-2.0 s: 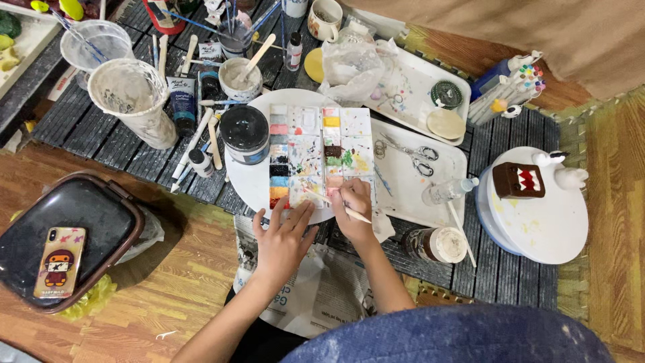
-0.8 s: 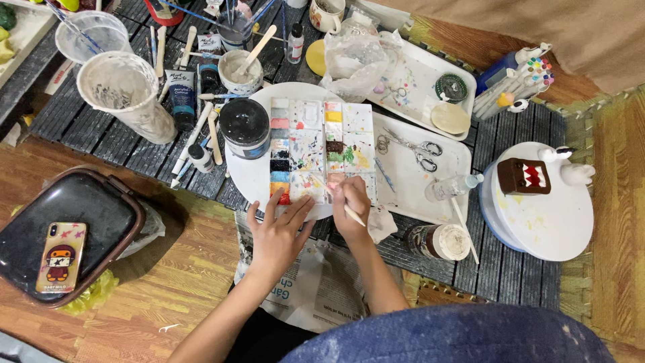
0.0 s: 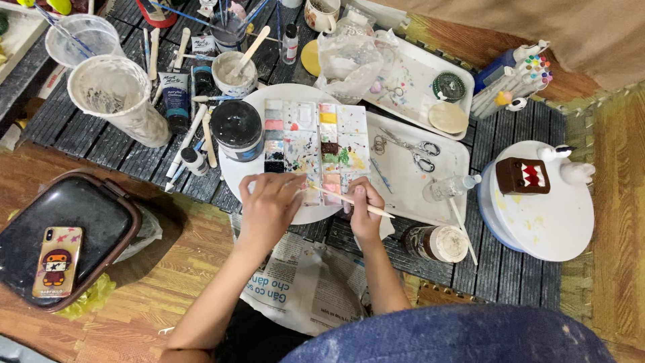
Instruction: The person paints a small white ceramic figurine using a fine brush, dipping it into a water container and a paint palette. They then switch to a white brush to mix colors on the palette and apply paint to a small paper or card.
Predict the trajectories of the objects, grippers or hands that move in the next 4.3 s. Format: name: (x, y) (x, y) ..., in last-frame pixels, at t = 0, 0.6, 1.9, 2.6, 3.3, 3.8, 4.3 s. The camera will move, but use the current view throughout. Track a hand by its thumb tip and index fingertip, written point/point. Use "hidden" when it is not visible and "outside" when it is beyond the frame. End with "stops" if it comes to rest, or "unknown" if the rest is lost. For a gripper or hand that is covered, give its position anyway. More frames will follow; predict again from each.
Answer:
white paintbrush: (351, 201) (352, 205) (345, 208) (337, 206) stops
left hand: (301, 196)/(301, 179) (304, 257)/(294, 246) (302, 228)/(297, 205) (299, 225)/(295, 203) (292, 214)/(290, 207) (292, 196)/(289, 195) (282, 201)/(289, 196)
right hand: (360, 185)/(347, 195) (346, 192)/(349, 202) (333, 187)/(338, 199) (333, 191)/(335, 199) (333, 194)/(331, 204) (336, 191)/(338, 204) (338, 191)/(338, 207)

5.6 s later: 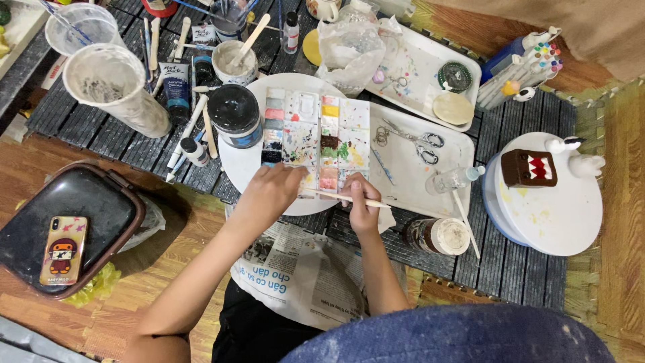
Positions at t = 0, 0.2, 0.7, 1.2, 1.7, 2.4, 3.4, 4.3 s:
left hand: (293, 185)/(301, 170) (290, 207)/(290, 199) (296, 224)/(297, 212) (291, 206)/(292, 202) (294, 197)/(301, 182) (301, 205)/(296, 199) (300, 232)/(299, 225) (276, 203)/(285, 189)

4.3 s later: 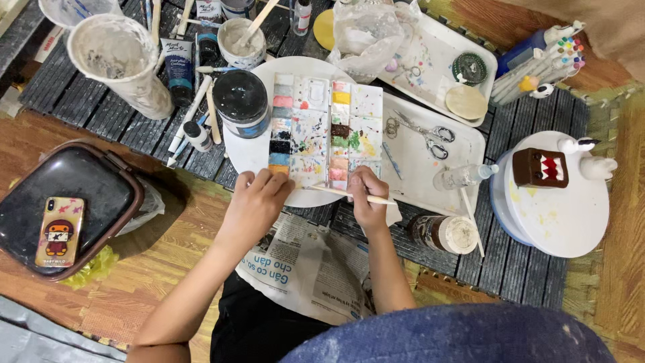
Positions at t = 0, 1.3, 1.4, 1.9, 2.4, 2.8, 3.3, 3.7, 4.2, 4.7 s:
left hand: (278, 198)/(288, 183) (289, 197)/(291, 193) (288, 196)/(292, 192) (292, 192)/(296, 189) (288, 200)/(293, 189) (293, 193)/(293, 191) (283, 199)/(294, 188) (279, 197)/(277, 188) (299, 232)/(295, 225) (300, 216)/(304, 203)

